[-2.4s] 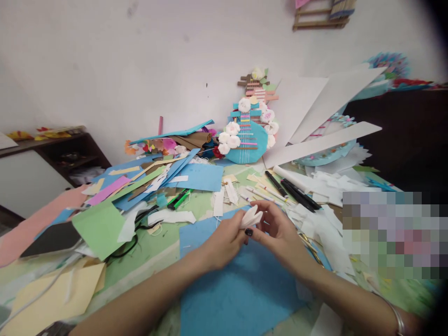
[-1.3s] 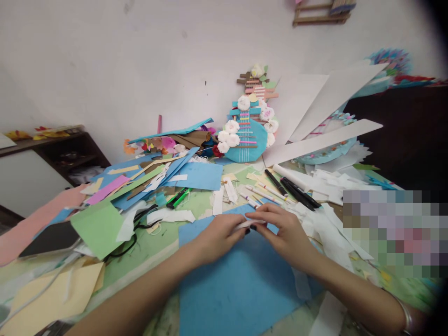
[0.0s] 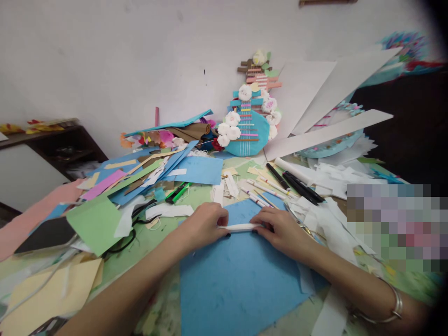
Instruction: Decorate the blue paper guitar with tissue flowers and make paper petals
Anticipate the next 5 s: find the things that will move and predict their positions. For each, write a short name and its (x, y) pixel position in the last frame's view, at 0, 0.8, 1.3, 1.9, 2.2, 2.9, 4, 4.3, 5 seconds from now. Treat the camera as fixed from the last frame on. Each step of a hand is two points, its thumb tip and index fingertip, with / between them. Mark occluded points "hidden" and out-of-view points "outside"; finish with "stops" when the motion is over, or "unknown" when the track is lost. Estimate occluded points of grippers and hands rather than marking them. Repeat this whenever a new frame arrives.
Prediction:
folded white tissue bundle: (240, 228) (239, 230) (237, 241) (235, 214) (229, 211) (235, 224) (235, 249) stops
small blue paper sheet with white label: (197, 170) (197, 170) (197, 170) (197, 170) (197, 170) (197, 170) (189, 159) (178, 171) (183, 192)
gold-handled scissors: (302, 225) (302, 225) (302, 225) (302, 225) (314, 246) (313, 252) stops
white marker pen: (256, 199) (256, 199) (256, 199) (256, 199) (256, 199) (286, 195) hidden hidden hidden
left hand: (227, 231)/(224, 230) (223, 233)/(223, 231) (241, 242)/(241, 244) (248, 218)/(233, 233) (247, 216)/(226, 224) (239, 230)/(229, 237) (241, 265)/(239, 263) (244, 263)/(241, 261) (245, 262)/(238, 262)
right hand: (257, 227)/(250, 228) (256, 229)/(250, 230) (252, 241)/(249, 247) (304, 192)/(289, 183) (295, 215)/(296, 216) (304, 218)/(309, 221) (199, 142)/(199, 143) (185, 155)/(181, 151) (206, 165)/(209, 167)

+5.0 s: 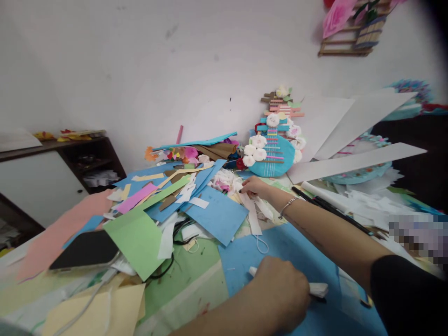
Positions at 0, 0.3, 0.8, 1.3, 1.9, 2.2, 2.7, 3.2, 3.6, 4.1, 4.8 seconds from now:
folded white tissue bundle: (290, 282) (304, 259) (260, 239) (226, 202) (227, 201) (247, 204) (270, 224) (276, 231) (275, 231) (275, 229) (271, 229)
white tissue strip: (253, 194) (255, 181) (286, 233) (246, 200) (247, 200) (263, 207) (293, 237) (296, 241) (296, 231) (295, 227) (306, 228)
white tissue strip: (265, 208) (265, 208) (265, 208) (262, 205) (266, 183) (305, 187) (293, 238) (296, 242) (294, 228) (294, 225) (304, 228)
left hand: (307, 302)/(295, 301) (315, 269)/(301, 284) (278, 210)/(260, 221) (242, 189)/(230, 197) (246, 190)/(235, 196) (271, 202)/(252, 212) (300, 228)/(292, 236) (305, 230)/(297, 242) (307, 239)/(295, 235) (310, 241)/(305, 246) (303, 242)/(293, 231)
right hand: (239, 185)/(240, 186) (255, 176)/(259, 175) (300, 230)/(284, 227) (263, 199)/(265, 200) (263, 179)/(269, 180) (318, 179)/(315, 179) (297, 220)/(299, 220) (298, 221)/(301, 219) (308, 214)/(312, 214) (306, 212)/(313, 213) (322, 223)/(315, 215)

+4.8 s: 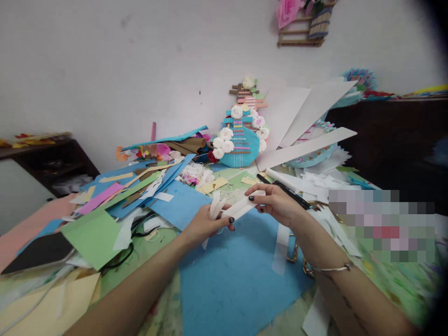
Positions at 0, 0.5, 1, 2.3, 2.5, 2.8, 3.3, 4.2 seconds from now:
folded white tissue bundle: (214, 211) (210, 210) (208, 209) (202, 204) (202, 204) (205, 206) (202, 202) (196, 203)
white tissue strip: (242, 206) (237, 204) (236, 201) (235, 200) (235, 200) (235, 202) (234, 202) (223, 191)
white tissue strip: (243, 207) (237, 205) (236, 201) (236, 201) (236, 201) (235, 203) (235, 203) (224, 191)
left hand: (236, 218)/(236, 211) (227, 203)/(231, 202) (228, 202)/(228, 196) (225, 203)/(217, 204) (226, 205)/(217, 206) (228, 206)/(225, 202) (224, 204)/(225, 201) (207, 190)/(210, 193)
right hand: (250, 200)/(249, 195) (249, 199)/(247, 194) (249, 197)/(248, 193) (248, 200)/(247, 194) (248, 200)/(246, 194) (245, 202)/(243, 197) (246, 201)/(243, 199) (233, 209)/(236, 209)

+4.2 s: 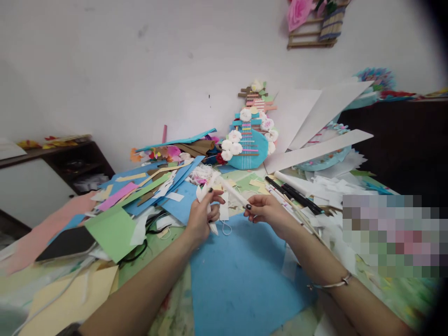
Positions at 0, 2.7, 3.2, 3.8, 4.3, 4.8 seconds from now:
folded white tissue bundle: (206, 203) (211, 209) (221, 221) (222, 216) (222, 218) (224, 225)
left hand: (218, 192)/(220, 195) (227, 209)/(224, 200) (240, 226)/(230, 219) (243, 231)/(237, 217) (245, 234)/(236, 219) (244, 240)/(233, 224)

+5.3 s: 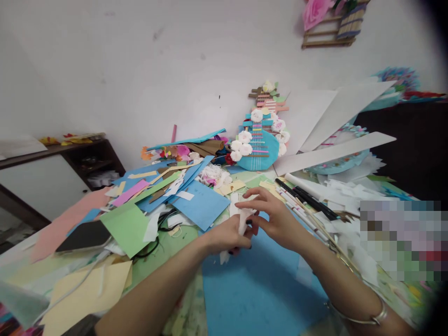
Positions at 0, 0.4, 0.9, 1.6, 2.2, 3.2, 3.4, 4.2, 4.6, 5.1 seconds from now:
folded white tissue bundle: (238, 222) (248, 221) (266, 246) (268, 247) (274, 247) (272, 243) (273, 242) (271, 242) (274, 246) (272, 247)
left hand: (251, 248)/(253, 234) (251, 236)/(255, 224) (261, 249)/(268, 233) (273, 266)/(272, 238) (264, 251)/(266, 237) (257, 246)/(262, 246) (257, 245)/(261, 245) (260, 245)/(264, 246) (265, 248)/(270, 254) (263, 247)/(270, 249)
right hand: (253, 214)/(235, 208) (262, 216)/(249, 212) (289, 244)/(275, 239) (291, 245)/(276, 238) (291, 248)/(281, 245) (293, 241)/(281, 234) (293, 240)/(283, 231) (289, 241)/(281, 238) (286, 244)/(275, 243) (285, 247)/(275, 244)

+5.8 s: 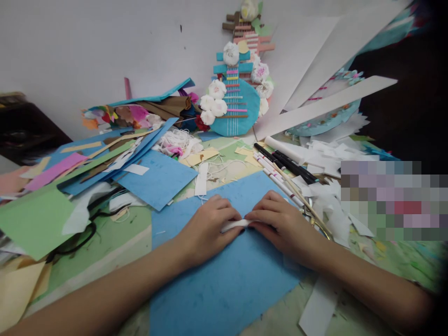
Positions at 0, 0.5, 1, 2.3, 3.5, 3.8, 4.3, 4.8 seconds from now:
folded white tissue bundle: (238, 224) (248, 221) (252, 223) (237, 222) (243, 218) (242, 218) (241, 218) (243, 221)
white string loop: (202, 198) (202, 198) (202, 198) (209, 203) hidden hidden hidden hidden
left hand: (243, 226)/(242, 226) (244, 231)/(253, 230) (251, 231)/(252, 234) (215, 192)/(225, 192) (225, 227)/(224, 228) stops
right hand: (251, 222)/(243, 221) (253, 223)/(248, 228) (252, 224)/(249, 228) (257, 217)/(248, 217) (266, 217)/(255, 214) (266, 214)/(253, 210) (265, 214)/(254, 211) (259, 220)/(251, 218)

